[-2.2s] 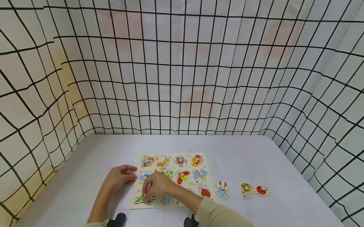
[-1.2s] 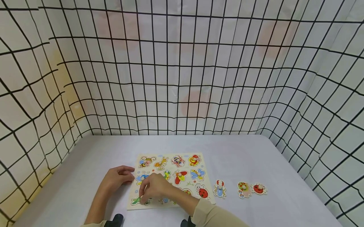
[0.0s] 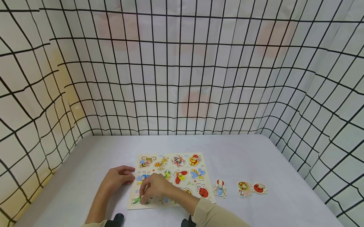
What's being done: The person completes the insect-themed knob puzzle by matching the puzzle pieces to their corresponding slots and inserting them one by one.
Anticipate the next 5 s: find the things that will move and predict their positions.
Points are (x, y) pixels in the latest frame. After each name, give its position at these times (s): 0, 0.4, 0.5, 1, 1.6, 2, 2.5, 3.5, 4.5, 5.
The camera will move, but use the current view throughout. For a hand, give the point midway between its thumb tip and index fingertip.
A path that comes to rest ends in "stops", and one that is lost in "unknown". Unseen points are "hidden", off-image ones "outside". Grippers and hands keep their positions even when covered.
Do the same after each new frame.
right hand: (144, 198) (144, 198) (144, 198) (155, 189) (183, 178) (200, 173) (214, 177) (221, 185) stops

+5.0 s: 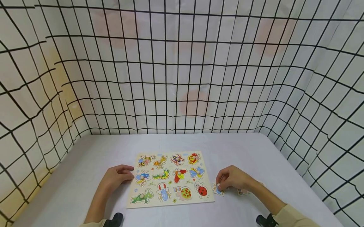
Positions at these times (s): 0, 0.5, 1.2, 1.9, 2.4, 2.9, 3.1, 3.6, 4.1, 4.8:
blue stag beetle puzzle piece: (219, 187) (219, 187) (218, 185) (215, 184) (211, 182) (202, 180) (196, 180) (185, 184) (174, 186) (165, 191)
right hand: (220, 185) (219, 185) (220, 183) (217, 181) (211, 179) (201, 178) (196, 179) (184, 183) (175, 185) (166, 190)

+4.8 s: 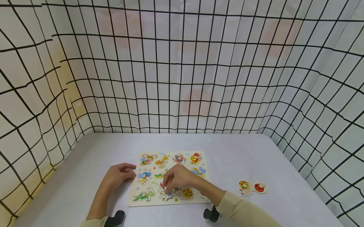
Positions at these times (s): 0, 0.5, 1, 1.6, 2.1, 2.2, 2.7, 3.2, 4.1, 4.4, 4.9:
right hand: (168, 189) (166, 191) (167, 191) (167, 191) (167, 191) (167, 191) (167, 191) (172, 183) (204, 172) (217, 171) (237, 176)

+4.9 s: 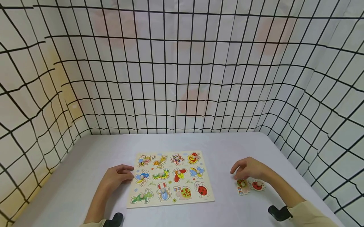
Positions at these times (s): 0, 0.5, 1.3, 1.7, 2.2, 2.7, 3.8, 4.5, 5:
yellow and pink snail puzzle piece: (243, 186) (243, 186) (243, 186) (241, 185) (228, 180) (215, 182) (191, 192) (185, 193) (183, 192)
right hand: (234, 175) (243, 183) (244, 185) (241, 183) (230, 178) (217, 181) (193, 190) (186, 191) (185, 192)

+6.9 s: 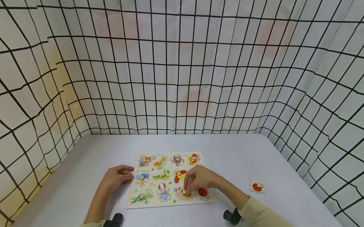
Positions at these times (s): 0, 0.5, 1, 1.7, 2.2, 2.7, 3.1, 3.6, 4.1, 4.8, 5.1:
red ladybug puzzle piece: (258, 187) (258, 187) (258, 187) (258, 187) (258, 187) (258, 187) (258, 187) (258, 187) (256, 185) (246, 181) (235, 181)
right hand: (188, 189) (203, 180) (220, 177) (245, 174) (258, 180) (260, 185) (259, 185) (260, 185) (257, 183) (245, 178) (233, 178)

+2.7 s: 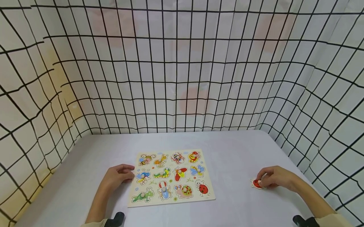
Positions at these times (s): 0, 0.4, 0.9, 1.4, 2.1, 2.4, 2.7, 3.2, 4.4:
red ladybug puzzle piece: (258, 183) (258, 184) (258, 184) (256, 182) (246, 178) (235, 178) (224, 180) (214, 183) (203, 188)
right hand: (261, 181) (260, 181) (260, 182) (257, 179) (245, 175) (234, 175) (224, 178) (214, 181) (203, 187)

